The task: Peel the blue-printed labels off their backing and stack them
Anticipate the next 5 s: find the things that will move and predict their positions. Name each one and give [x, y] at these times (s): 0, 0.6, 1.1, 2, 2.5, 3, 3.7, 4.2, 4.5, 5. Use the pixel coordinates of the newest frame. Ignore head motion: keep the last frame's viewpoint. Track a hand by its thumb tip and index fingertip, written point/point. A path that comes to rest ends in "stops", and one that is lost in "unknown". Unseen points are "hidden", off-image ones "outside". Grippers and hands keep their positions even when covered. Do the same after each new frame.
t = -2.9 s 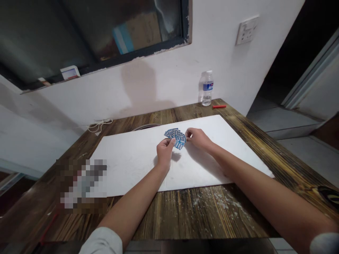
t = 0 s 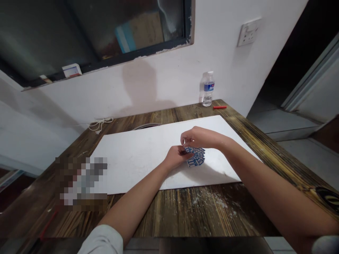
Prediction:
fan of blue-printed labels: [196, 156] [196, 156] [195, 156] [195, 156] [187, 149] [190, 147] [173, 135] stops
left hand: [194, 155]/[187, 158] [193, 154]/[188, 157] [193, 154]/[191, 154] [192, 153]/[188, 155] [187, 156]/[187, 157] [192, 154]/[190, 153] [173, 137]/[173, 140] stops
right hand: [187, 145]/[183, 147] [189, 147]/[184, 149] [188, 146]/[184, 150] [184, 144]/[180, 145] [194, 171]/[186, 168] unknown

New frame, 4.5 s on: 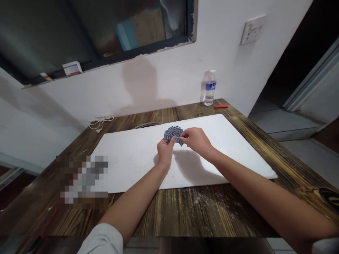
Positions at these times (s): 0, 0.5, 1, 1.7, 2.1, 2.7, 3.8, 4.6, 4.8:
fan of blue-printed labels: [174, 135] [174, 135] [172, 134] [186, 141] [185, 141] [177, 135] [183, 140] [182, 139] [180, 137]
blue-printed label: hidden hidden hidden [186, 134] [186, 129] [191, 128] [196, 139] stops
blue-printed label: hidden hidden hidden hidden hidden hidden hidden [192, 124] [198, 134]
left hand: [175, 136]/[175, 139] [176, 137]/[174, 139] [172, 135]/[172, 141] [186, 142]/[185, 141] [184, 141]/[184, 140] [177, 136]/[175, 142] [183, 140]/[182, 139] [182, 139]/[181, 139] [179, 138]/[178, 140]
right hand: [181, 138]/[181, 142] [181, 139]/[181, 142] [182, 128]/[183, 132] [185, 130]/[186, 133] [187, 123]/[188, 127] [192, 125]/[192, 127] [184, 128]/[187, 131] [193, 119]/[195, 122] [198, 128]/[199, 129]

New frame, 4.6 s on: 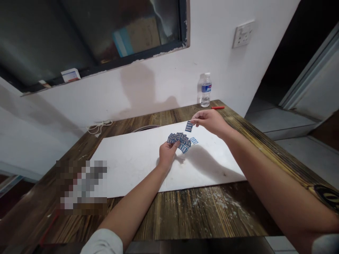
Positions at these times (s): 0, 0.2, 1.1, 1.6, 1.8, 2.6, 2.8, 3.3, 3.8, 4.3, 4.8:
fan of blue-printed labels: [180, 141] [178, 139] [179, 141] [181, 142] [182, 142] [182, 142] [184, 144] [186, 147] [184, 145] stops
blue-printed label: [189, 126] [196, 135] [195, 141] [195, 141] [195, 141] hidden hidden hidden hidden hidden hidden
blue-printed label: hidden hidden hidden [182, 135] [184, 131] [197, 142] stops
left hand: [179, 141]/[179, 142] [177, 140]/[176, 142] [179, 141]/[178, 142] [181, 142]/[180, 141] [181, 142]/[181, 141] [182, 142]/[181, 142] [183, 144]/[183, 143] stops
right hand: [190, 121]/[192, 124] [196, 130]/[196, 131] [184, 129]/[185, 131] [183, 130]/[185, 134] [185, 124]/[187, 129] [196, 134]/[196, 134] [187, 131]/[187, 133] [188, 140]/[189, 144] [190, 141]/[190, 144] [188, 138]/[189, 141] [186, 136]/[188, 136]

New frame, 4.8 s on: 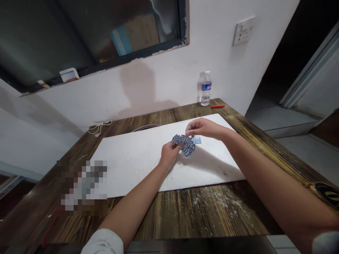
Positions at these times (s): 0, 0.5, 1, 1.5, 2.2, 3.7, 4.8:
fan of blue-printed labels: [184, 143] [184, 143] [176, 138] [175, 138] stops
left hand: [184, 144]/[183, 143] [184, 144]/[184, 143] [177, 139]/[176, 143] stops
right hand: [186, 135]/[187, 135] [188, 137]/[188, 137] [183, 138]/[187, 137] [184, 146]/[183, 147] [182, 143]/[183, 148] [184, 139]/[185, 138] [185, 137]/[186, 141]

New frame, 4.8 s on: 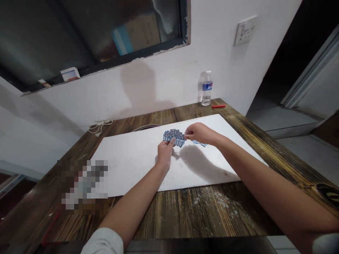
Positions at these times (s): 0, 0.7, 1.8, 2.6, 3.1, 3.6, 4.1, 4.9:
blue-printed label: [183, 136] [198, 135] hidden hidden hidden hidden hidden hidden
blue-printed label: hidden hidden hidden [184, 134] [187, 129] [193, 145] [190, 144] [189, 147]
right hand: [186, 137]/[187, 140] [201, 132]/[201, 134] [204, 140]/[201, 141] [188, 131]/[188, 133] [190, 127]/[192, 128] [194, 144]/[196, 143] [194, 141]/[196, 142] [178, 137]/[184, 139]

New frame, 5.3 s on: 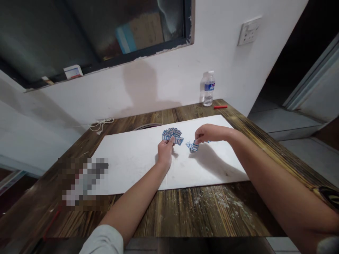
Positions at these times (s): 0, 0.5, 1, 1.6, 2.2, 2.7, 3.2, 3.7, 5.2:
blue-printed label: hidden hidden [181, 133] [182, 134] [194, 144] [194, 147] hidden hidden hidden
blue-printed label: hidden hidden hidden hidden hidden [181, 134] [196, 144] [192, 146] hidden
right hand: [195, 143]/[199, 143] [181, 133]/[185, 135] [183, 132]/[185, 136] [185, 131]/[185, 135] [197, 144]/[199, 141] [181, 135]/[185, 136] [198, 141]/[199, 142] [194, 153]/[186, 146] [189, 126]/[191, 128]

